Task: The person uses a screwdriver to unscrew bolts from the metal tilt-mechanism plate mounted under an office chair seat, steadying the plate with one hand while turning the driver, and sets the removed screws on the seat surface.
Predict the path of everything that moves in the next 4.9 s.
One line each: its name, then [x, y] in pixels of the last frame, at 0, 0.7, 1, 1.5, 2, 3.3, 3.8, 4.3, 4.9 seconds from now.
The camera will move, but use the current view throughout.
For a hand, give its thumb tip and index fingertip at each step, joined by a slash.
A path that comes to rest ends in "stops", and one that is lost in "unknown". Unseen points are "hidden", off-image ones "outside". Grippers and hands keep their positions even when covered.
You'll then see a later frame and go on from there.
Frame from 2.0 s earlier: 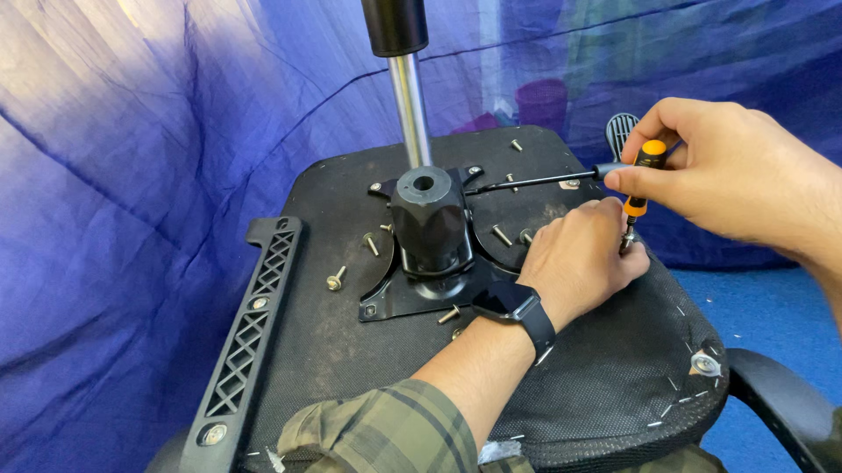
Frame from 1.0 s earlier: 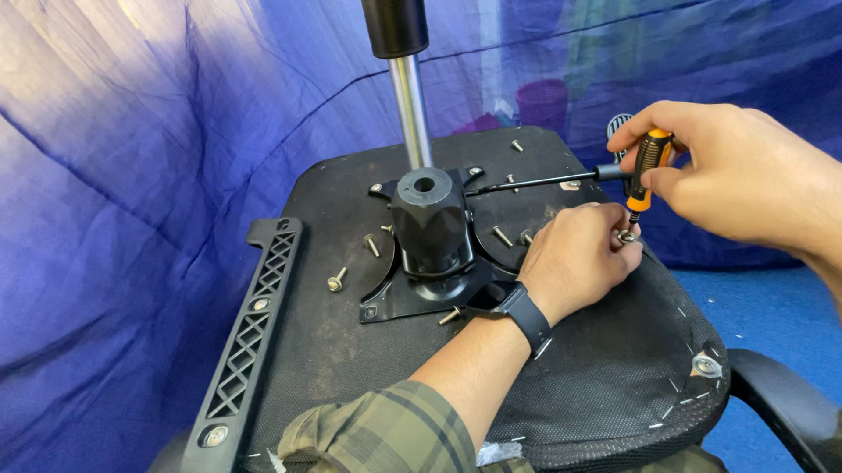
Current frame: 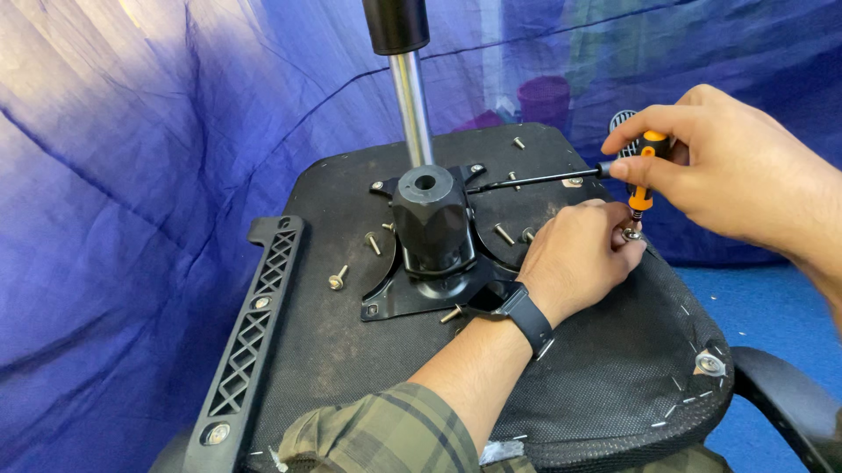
orange and black screwdriver: [645, 177] [646, 174] [645, 172] [636, 173] [637, 175] [648, 176] [627, 178] [642, 173] [658, 178]
right hand: [629, 174]/[631, 155] [620, 168]/[617, 132] [636, 173]/[622, 119] [618, 154]/[614, 133] [649, 158]/[623, 126] [666, 163]/[621, 140] [600, 194]/[644, 189] [631, 196]/[660, 135] [638, 168]/[651, 160]

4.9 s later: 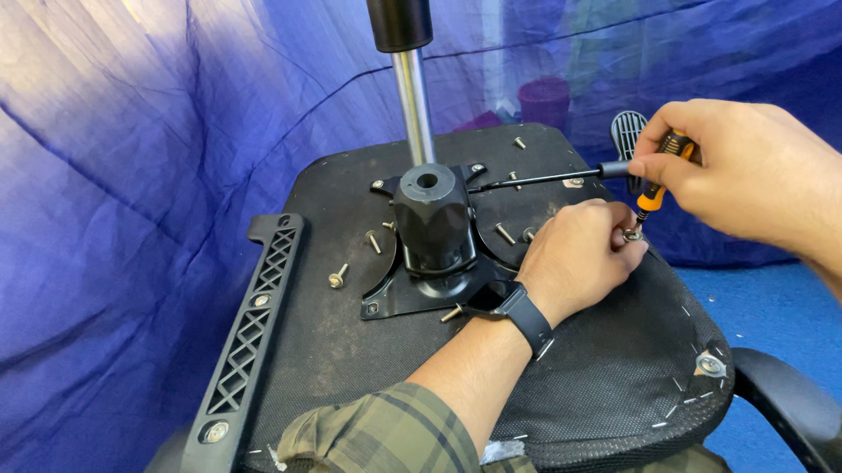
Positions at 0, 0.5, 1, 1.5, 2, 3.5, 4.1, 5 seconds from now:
orange and black screwdriver: [660, 177] [658, 178] [657, 183] [659, 172] [692, 131] [713, 281] [707, 279] [692, 276]
silver bolt with washer: [633, 235] [633, 237] [635, 238] [636, 235] [610, 212] [549, 243] stops
left hand: [642, 248]/[628, 239] [641, 247]/[627, 238] [646, 247]/[624, 241] [649, 248]/[631, 234] [622, 225]/[608, 211] [685, 338]/[680, 310] [688, 357]/[674, 324] [689, 368]/[690, 307]
right hand: [640, 168]/[654, 160] [632, 170]/[659, 158] [643, 181]/[640, 149] [643, 174]/[648, 141] [661, 112]/[680, 80] [666, 269]/[697, 245] [679, 279]/[696, 240] [659, 276]/[678, 236]

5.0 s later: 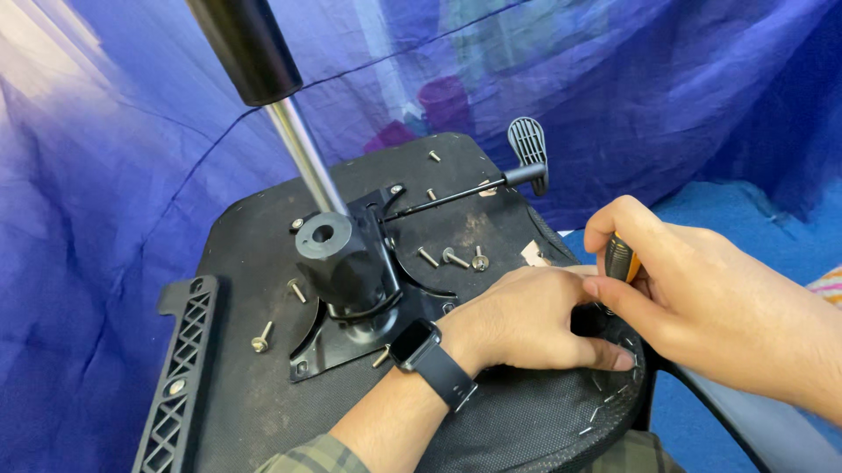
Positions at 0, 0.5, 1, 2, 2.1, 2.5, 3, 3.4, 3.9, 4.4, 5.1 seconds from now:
orange and black screwdriver: [617, 279] [629, 279] [640, 285] [644, 293] [643, 292] [647, 292] [652, 290] [654, 284] [661, 281] [658, 285] [660, 291]
left hand: [626, 370]/[626, 305] [613, 342]/[612, 320] [617, 347]/[609, 325] [612, 343]/[619, 323] [612, 342]/[620, 325] [614, 339]/[623, 321] [622, 339]/[626, 320] [630, 351]/[627, 329] [633, 344]/[635, 339] [627, 345]/[625, 338] [638, 356]/[629, 337]
right hand: [586, 283]/[600, 240] [610, 289]/[620, 259] [605, 293]/[619, 256] [621, 300]/[625, 273] [628, 303]/[629, 273] [641, 311]/[634, 274] [645, 306]/[637, 270] [638, 296]/[640, 261] [651, 296]/[650, 259] [650, 300]/[650, 269] [652, 307]/[641, 263]

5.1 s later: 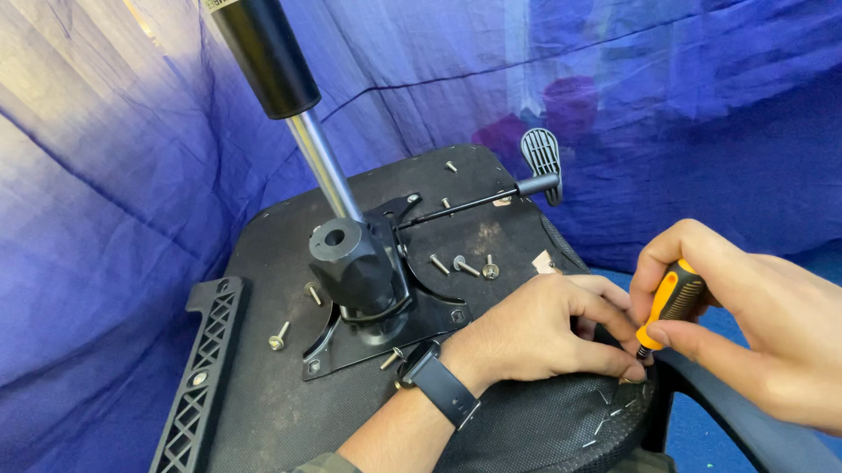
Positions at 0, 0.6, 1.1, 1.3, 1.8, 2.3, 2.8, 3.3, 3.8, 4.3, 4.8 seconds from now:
left hand: [634, 381]/[629, 359] [634, 384]/[623, 366] [637, 383]/[605, 359] [639, 385]/[615, 367] [636, 387]/[613, 363] [638, 385]/[616, 364] [638, 387]/[623, 364] [637, 388]/[622, 365] [639, 387]/[617, 364] [639, 384]/[614, 365] [640, 381]/[620, 360]
right hand: [655, 330]/[645, 283] [650, 334]/[649, 277] [655, 310]/[638, 290] [650, 305]/[650, 288] [637, 327]/[650, 303] [650, 320]/[610, 277] [668, 317]/[642, 268] [683, 304]/[644, 268] [654, 304]/[629, 262] [649, 298]/[632, 259] [657, 299]/[644, 259]

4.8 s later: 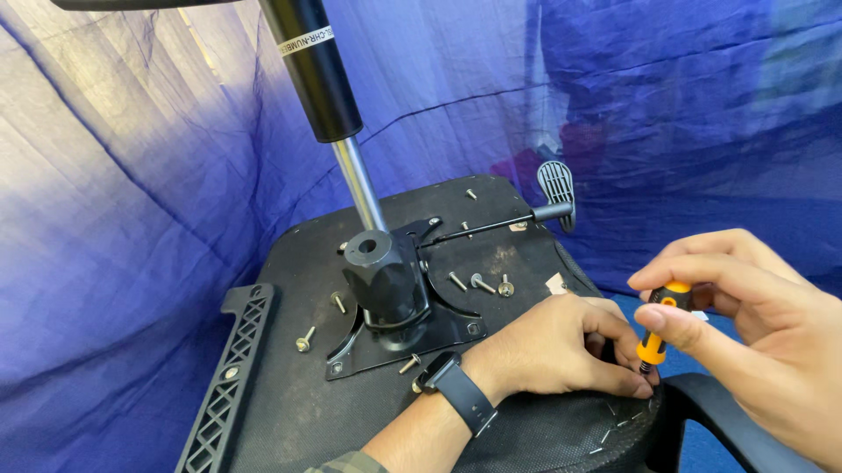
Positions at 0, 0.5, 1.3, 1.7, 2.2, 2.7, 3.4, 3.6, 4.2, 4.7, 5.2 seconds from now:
orange and black screwdriver: [660, 328] [646, 320] [622, 310] [626, 310] [631, 336] [648, 321] [651, 339] [651, 340] [664, 285] [666, 322] [660, 289]
left hand: [643, 392]/[625, 374] [648, 324]/[656, 294] [634, 270]/[650, 240] [655, 285]/[638, 260] [637, 290]/[658, 266] [694, 302]/[658, 284] [705, 280]/[667, 293] [676, 270]/[683, 279] [693, 303]/[676, 267] [702, 278]/[721, 288] [737, 281]/[691, 309]
right hand: [657, 314]/[645, 277] [680, 293]/[649, 262] [507, 273]/[496, 250] [530, 280]/[507, 255] [523, 282]/[507, 251] [548, 264]/[509, 243] [523, 279]/[506, 248] [515, 277]/[502, 252] [518, 275]/[509, 253] [513, 269]/[509, 249] [510, 271]/[504, 251]

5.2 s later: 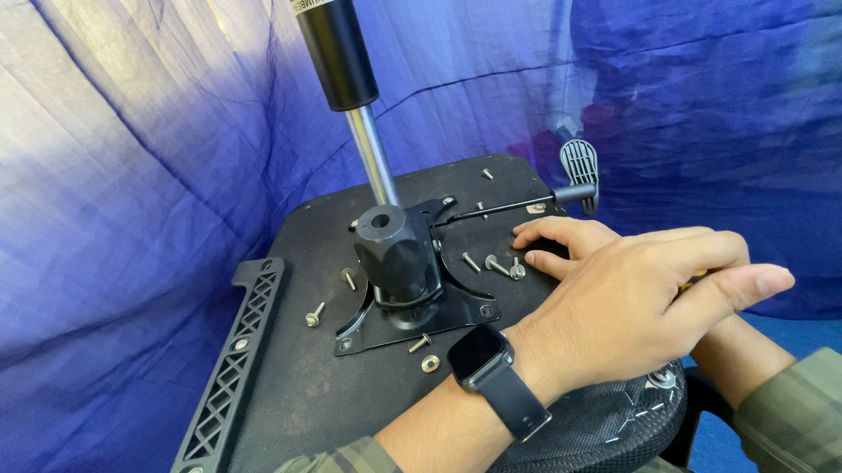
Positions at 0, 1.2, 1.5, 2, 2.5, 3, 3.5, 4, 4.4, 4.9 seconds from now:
orange and black screwdriver: [693, 285] [702, 326] [684, 317] [696, 319] [675, 338] [684, 312] [675, 336] [666, 359] [671, 343] [677, 325]
left hand: [786, 280]/[725, 308] [733, 282]/[733, 293] [736, 254]/[743, 293] [745, 300]/[745, 296] [718, 262]/[691, 280] [764, 298]/[693, 271] [710, 264]/[717, 264] [714, 259]/[717, 256] [753, 278]/[704, 279] [749, 291]/[683, 277]
right hand: [526, 261]/[521, 239] [529, 259]/[525, 241] [531, 259]/[523, 241] [537, 262]/[524, 242] [543, 260]/[519, 241] [543, 265]/[523, 241] [535, 261]/[521, 239] [536, 263]/[523, 240] [533, 260]/[521, 241] [542, 267]/[523, 237]

